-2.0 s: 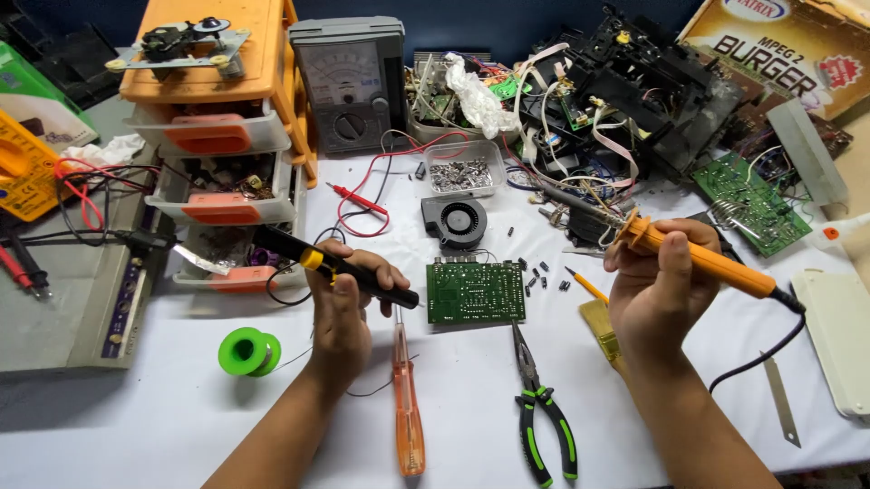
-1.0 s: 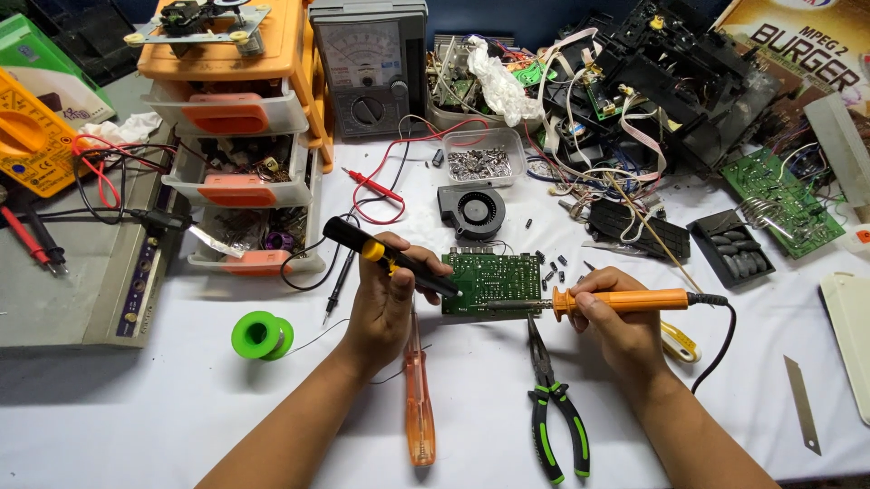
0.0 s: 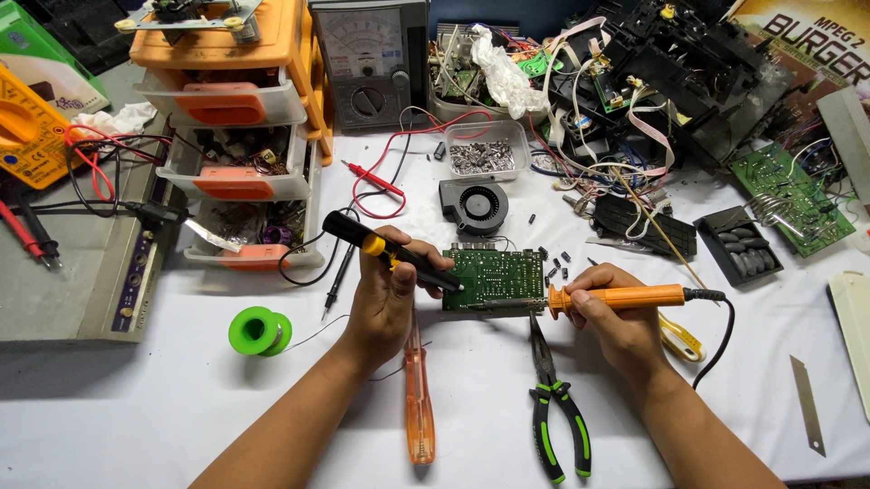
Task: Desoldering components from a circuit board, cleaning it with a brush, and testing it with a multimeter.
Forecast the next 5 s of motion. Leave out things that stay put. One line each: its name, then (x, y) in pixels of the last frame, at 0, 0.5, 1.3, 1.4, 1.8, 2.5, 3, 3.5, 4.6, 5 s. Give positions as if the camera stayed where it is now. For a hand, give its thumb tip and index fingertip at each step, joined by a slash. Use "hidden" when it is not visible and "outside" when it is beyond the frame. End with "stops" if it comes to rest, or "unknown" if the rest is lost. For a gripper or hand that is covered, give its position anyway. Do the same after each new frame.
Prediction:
black and yellow desoldering pump: (393, 253) (394, 252) (397, 256) (397, 255) (398, 255) (396, 258) (487, 397) (487, 398) (491, 390) (493, 393)
left hand: (402, 269)/(410, 245) (402, 269)/(412, 246) (405, 272)/(415, 248) (406, 271)/(415, 247) (407, 273)/(415, 245) (408, 275)/(407, 234) (495, 430)/(508, 441) (505, 422)/(510, 441) (493, 386)/(508, 415) (477, 390)/(507, 416)

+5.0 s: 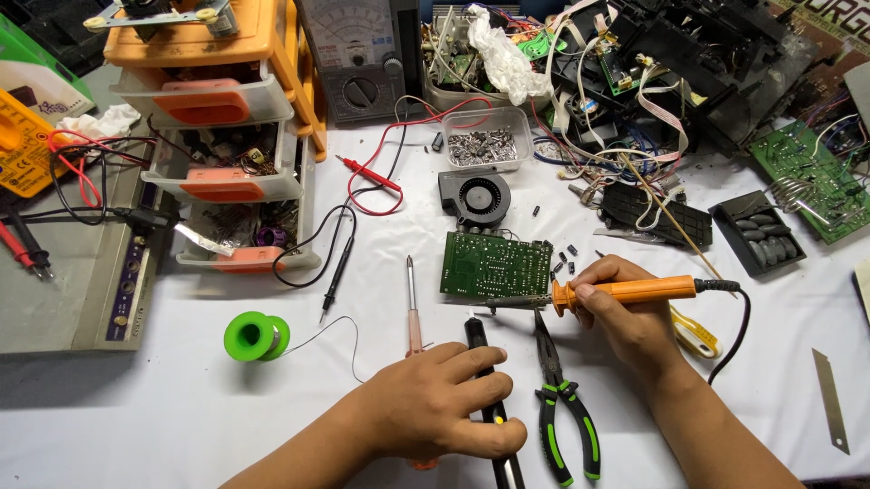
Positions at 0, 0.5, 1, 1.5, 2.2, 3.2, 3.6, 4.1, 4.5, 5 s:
orange soldering iron: (600, 293) (619, 286) (643, 282) (644, 282) (631, 283) (590, 280) stops
black and yellow desoldering pump: (493, 402) (382, 358) (372, 150) (440, 34) (390, 110) (377, 295) (376, 289) stops
left hand: (477, 399)/(508, 427) (420, 369)/(414, 341) (267, 119)/(372, 148) outside/(446, 24) (412, 127)/(409, 105) (400, 312)/(392, 288) (397, 304)/(397, 276) stops
right hand: (582, 286)/(578, 290) (606, 280)/(600, 280) (632, 271)/(618, 269) (629, 270)/(622, 272) (620, 274)/(611, 275) (572, 274)/(569, 278) stops

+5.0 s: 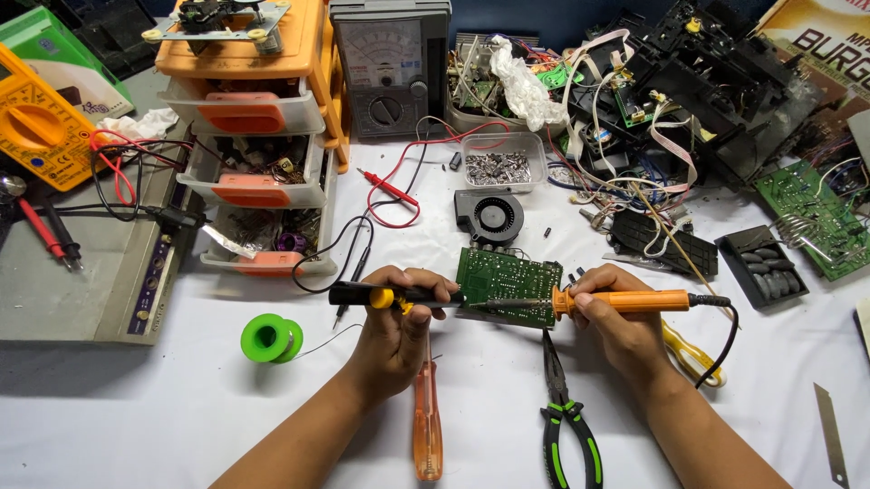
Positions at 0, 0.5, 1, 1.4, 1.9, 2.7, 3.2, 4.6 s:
orange soldering iron: (597, 302) (596, 300) (596, 299) (596, 300) (617, 291) (627, 293) (628, 290) (599, 302)
black and yellow desoldering pump: (397, 295) (399, 303) (407, 314) (421, 327) (406, 313) (476, 84) (473, 69) (399, 283)
left hand: (420, 312)/(417, 284) (422, 316)/(415, 274) (437, 327)/(433, 292) (447, 340)/(439, 320) (428, 325)/(412, 302) (435, 30)/(480, 81) (491, 64)/(489, 61) (410, 304)/(421, 272)
right hand: (583, 296)/(578, 294) (582, 294)/(577, 293) (580, 293)/(576, 292) (579, 294)/(575, 295) (603, 284)/(600, 284) (612, 284)/(600, 283) (614, 284)/(608, 285) (582, 295)/(576, 294)

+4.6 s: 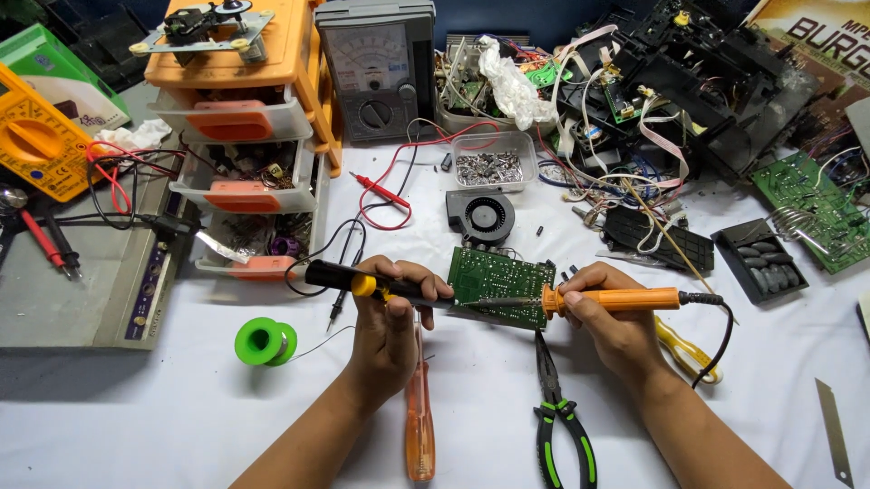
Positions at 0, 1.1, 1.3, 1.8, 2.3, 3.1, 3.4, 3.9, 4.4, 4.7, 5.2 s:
orange soldering iron: (587, 300) (588, 300) (589, 300) (589, 300) (588, 300) (601, 294) (605, 293) (609, 294) (609, 290) (607, 293) (599, 297)
black and yellow desoldering pump: (381, 285) (389, 298) (392, 302) (408, 331) (417, 328) (390, 306) (379, 214) (467, 80) (458, 80) (445, 55) (379, 268)
left hand: (391, 306)/(404, 274) (408, 314)/(408, 272) (414, 322)/(420, 286) (443, 352)/(433, 318) (455, 350)/(442, 320) (412, 326)/(407, 291) (366, 215)/(392, 209) (424, 26)/(466, 91) (448, 57)/(470, 83) (470, 56)/(470, 58) (380, 288)/(396, 253)
right hand: (571, 294)/(565, 292) (573, 293)/(567, 291) (574, 293)/(568, 292) (572, 294)/(568, 293) (571, 293)/(565, 294) (585, 285)/(579, 284) (591, 284)/(582, 284) (590, 288)/(586, 290) (592, 284)/(586, 286) (592, 286)/(585, 288) (583, 287)/(575, 286)

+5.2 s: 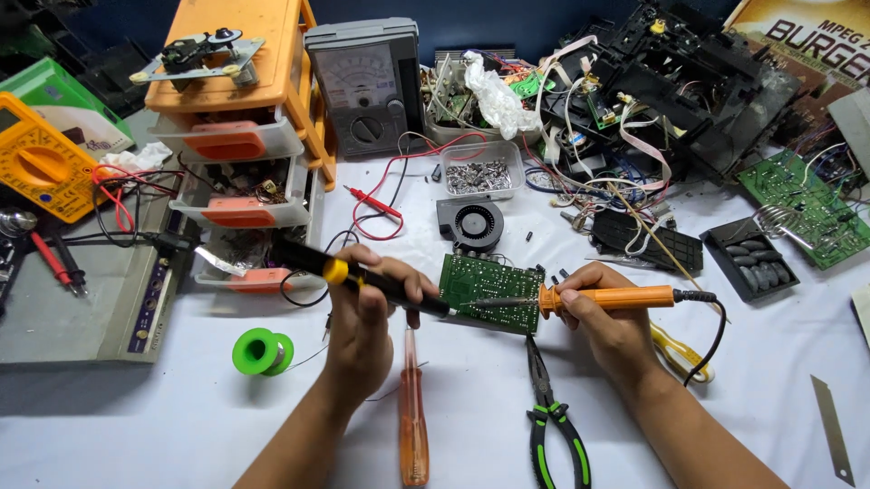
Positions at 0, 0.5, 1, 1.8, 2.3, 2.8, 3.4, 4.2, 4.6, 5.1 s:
black and yellow desoldering pump: (362, 277) (373, 293) (367, 290) (386, 317) (398, 325) (406, 334) (414, 348) (380, 185) (450, 83) (445, 87)
left hand: (361, 295)/(380, 262) (396, 305)/(399, 288) (391, 300)/(393, 285) (423, 332)/(419, 310) (435, 340)/(427, 317) (448, 349)/(433, 324) (456, 356)/(442, 335) (369, 176)/(392, 182) (402, 36)/(454, 88) (399, 46)/(449, 91)

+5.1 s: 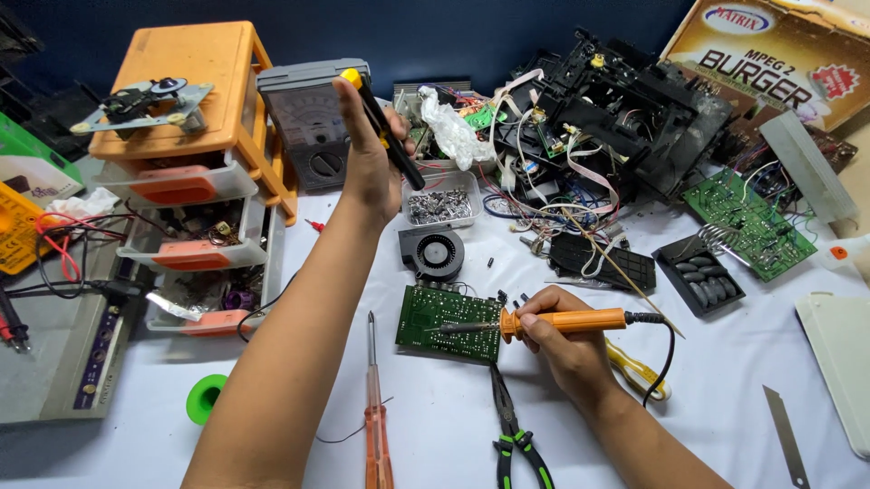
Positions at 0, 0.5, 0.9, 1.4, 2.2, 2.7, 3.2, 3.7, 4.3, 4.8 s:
black and yellow desoldering pump: (386, 130) (389, 128) (383, 117) (301, 236) (331, 328) (331, 332) (340, 355) (350, 413) (338, 395) (349, 399)
left hand: (336, 96)/(393, 133) (380, 110)/(399, 125) (409, 116)/(395, 105) (332, 248)/(327, 218) (368, 338)/(359, 323) (364, 337)/(362, 327) (384, 365)/(371, 348) (382, 429)/(374, 400) (367, 411)/(363, 388) (391, 410)/(380, 387)

